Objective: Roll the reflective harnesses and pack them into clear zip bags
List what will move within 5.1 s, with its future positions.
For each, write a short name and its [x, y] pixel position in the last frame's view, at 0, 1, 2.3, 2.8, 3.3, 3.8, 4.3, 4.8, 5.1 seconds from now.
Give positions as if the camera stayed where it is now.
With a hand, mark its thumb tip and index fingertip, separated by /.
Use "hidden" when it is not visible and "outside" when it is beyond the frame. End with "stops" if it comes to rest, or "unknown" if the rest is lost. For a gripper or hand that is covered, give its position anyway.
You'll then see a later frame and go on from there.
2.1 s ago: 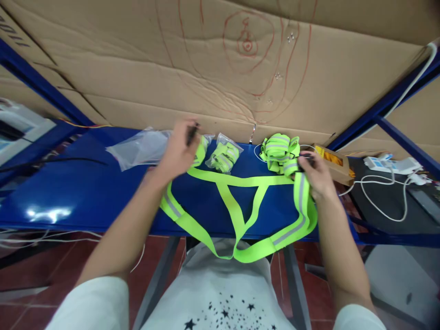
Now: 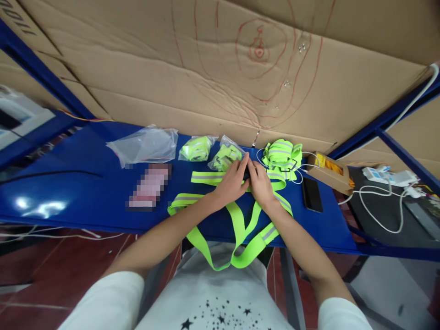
neon yellow reflective harness: [236, 213] [235, 213] [248, 177] [247, 179] [243, 191] [251, 188] [248, 183] [251, 176] [244, 179]
left hand: [248, 178]/[250, 153] [246, 181]/[256, 157] [276, 135]/[274, 136] [270, 140]/[272, 130] [268, 162]/[270, 149] [279, 175]/[281, 166] [271, 163]/[273, 154] [272, 172]/[275, 167] [269, 165]/[270, 162]
right hand: [253, 177]/[246, 157] [247, 179]/[255, 154] [279, 124]/[269, 125] [273, 123]/[258, 123] [263, 148]/[265, 129] [271, 133]/[273, 134] [256, 141]/[260, 146] [268, 131]/[266, 137] [255, 148]/[252, 148]

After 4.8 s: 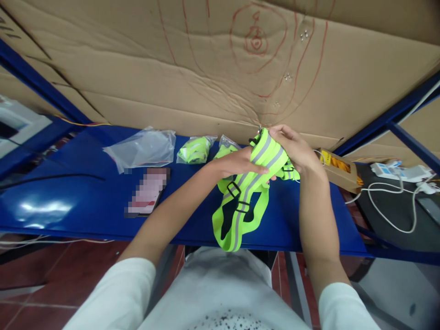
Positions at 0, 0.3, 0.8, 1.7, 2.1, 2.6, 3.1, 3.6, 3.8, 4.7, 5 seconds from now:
neon yellow reflective harness: [251, 179] [244, 182] [255, 171] [248, 176] [257, 160] [264, 159] [253, 158] [260, 152] [260, 151] [265, 147] [261, 151]
left hand: [274, 176]/[277, 169] [271, 167]/[272, 163] [269, 177]/[275, 172] [267, 168]/[270, 167] [268, 177]/[273, 168] [269, 179]/[272, 171] [266, 164]/[263, 155] [276, 170]/[276, 168] [274, 173]/[271, 170] [266, 171]/[264, 170] [267, 171]/[266, 171]
right hand: [268, 130]/[267, 136] [255, 149]/[252, 149] [266, 131]/[262, 136] [246, 155]/[245, 141] [265, 132]/[265, 139] [271, 128]/[265, 135] [252, 149]/[252, 129] [253, 139]/[258, 118] [256, 138]/[261, 118] [268, 123]/[261, 130] [262, 136]/[257, 135]

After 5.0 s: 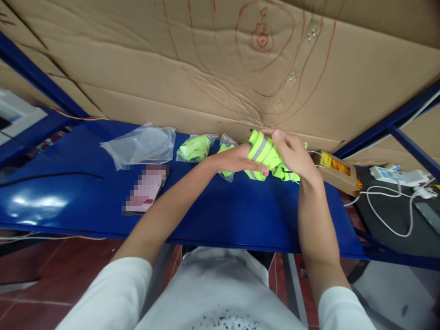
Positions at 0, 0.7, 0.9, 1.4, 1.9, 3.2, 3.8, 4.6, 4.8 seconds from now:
neon yellow reflective harness: [263, 152] [268, 144] [269, 143] [267, 130] [264, 128] [256, 192] [259, 200] [255, 195] [259, 197]
clear plastic zip bag: [144, 146] [144, 146] [144, 146] [144, 146] [144, 146] [216, 193] [226, 178] [234, 164] [234, 166]
left hand: [268, 172]/[268, 172] [270, 170]/[265, 179] [268, 162]/[262, 174] [256, 133]/[252, 131] [263, 129]/[262, 124] [244, 198]/[236, 197] [247, 197]/[246, 195] [236, 197]/[262, 175] [229, 198]/[263, 184]
right hand: [265, 137]/[259, 135] [269, 130]/[263, 137] [277, 124]/[262, 134] [267, 124]/[266, 126] [270, 123]/[256, 118] [254, 191]/[247, 188] [253, 201]/[246, 192] [250, 201]/[246, 187] [256, 203]/[248, 189]

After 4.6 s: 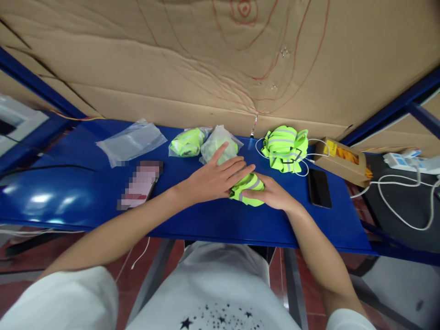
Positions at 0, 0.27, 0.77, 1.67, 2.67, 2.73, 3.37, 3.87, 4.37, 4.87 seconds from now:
neon yellow reflective harness: [248, 189] [251, 191] [252, 182] [244, 190] [240, 197] [239, 198] [233, 205] [233, 199] [238, 197] [232, 209]
clear plastic zip bag: [221, 156] [222, 158] [212, 162] [211, 173] [206, 188] [207, 189] [204, 192] [204, 191] [222, 202] [217, 211]
left hand: [230, 191]/[254, 167] [223, 192]/[255, 176] [235, 195]/[254, 172] [239, 200]/[253, 163] [236, 218]/[248, 173] [236, 218]/[248, 172] [232, 225]/[244, 177] [237, 217]/[244, 172] [248, 212]/[259, 187] [251, 220]/[261, 184]
right hand: [242, 195]/[239, 181] [246, 197]/[240, 182] [246, 180]/[248, 172] [241, 184]/[239, 174] [236, 200]/[230, 192] [236, 199]/[230, 187] [232, 217]/[227, 195] [234, 204]/[231, 189] [244, 197]/[239, 180] [241, 207]/[234, 206]

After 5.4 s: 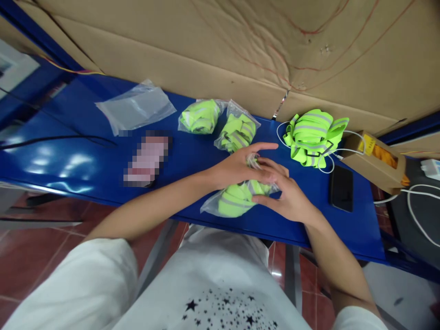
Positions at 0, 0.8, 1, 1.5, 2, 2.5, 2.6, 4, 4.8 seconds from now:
neon yellow reflective harness: [241, 195] [244, 187] [246, 187] [242, 192] [242, 193] [242, 198] [242, 197] [241, 193] [246, 200]
clear plastic zip bag: [237, 193] [240, 183] [243, 184] [240, 188] [239, 189] [239, 194] [239, 193] [239, 190] [243, 196]
left hand: [279, 180]/[279, 148] [256, 161]/[258, 160] [254, 162]/[253, 163] [253, 163]/[251, 161] [254, 164]/[252, 158] [255, 172]/[254, 169] [254, 171]/[254, 169] [253, 162]/[252, 165] [256, 176]/[261, 169]
right hand: [253, 199]/[253, 167] [269, 173]/[268, 167] [272, 171]/[270, 163] [263, 179]/[256, 166] [267, 176]/[261, 171] [265, 173]/[266, 164] [264, 174]/[264, 163] [268, 174]/[271, 178] [266, 175]/[269, 177]

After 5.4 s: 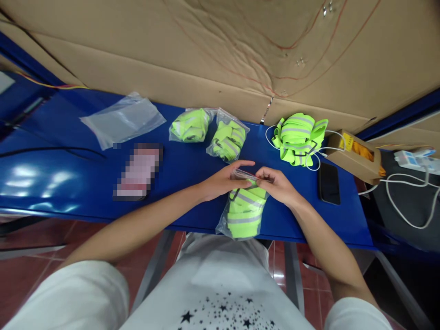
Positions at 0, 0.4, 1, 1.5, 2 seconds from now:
neon yellow reflective harness: [245, 210] [248, 207] [253, 213] [255, 218] [254, 223]
clear plastic zip bag: [243, 205] [245, 203] [250, 209] [251, 215] [252, 219]
left hand: [254, 186]/[256, 165] [252, 175]/[251, 178] [254, 180]/[256, 183] [254, 187]/[254, 193] [254, 189]/[250, 197]

